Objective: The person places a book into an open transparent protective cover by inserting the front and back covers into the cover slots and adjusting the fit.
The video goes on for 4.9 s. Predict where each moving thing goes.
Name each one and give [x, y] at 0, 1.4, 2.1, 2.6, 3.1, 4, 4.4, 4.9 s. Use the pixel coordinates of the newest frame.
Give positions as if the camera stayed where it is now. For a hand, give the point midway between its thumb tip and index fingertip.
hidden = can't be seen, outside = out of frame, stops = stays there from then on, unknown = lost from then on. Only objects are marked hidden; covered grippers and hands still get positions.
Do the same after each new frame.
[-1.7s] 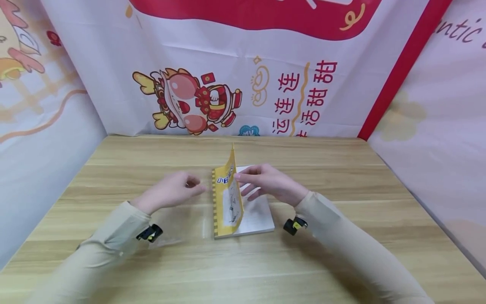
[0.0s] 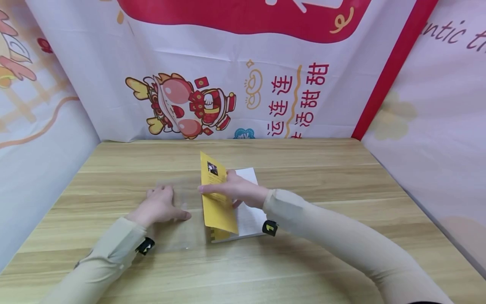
yellow paperback book: [234, 203] [227, 204] [226, 205] stops
transparent plastic book cover: [185, 215] [176, 217] stops
right hand: [210, 181] [199, 191] [197, 198] [198, 199] [198, 204] [194, 202] stops

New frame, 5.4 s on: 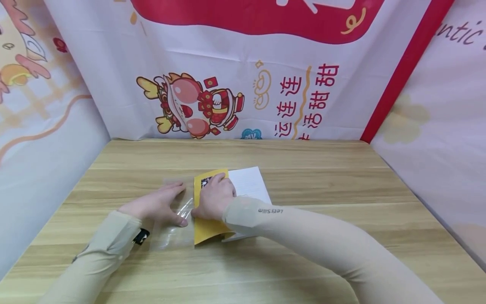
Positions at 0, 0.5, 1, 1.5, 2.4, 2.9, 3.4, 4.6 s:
right hand: [202, 198] [201, 195] [200, 198] [198, 201] [199, 204] [198, 212] stops

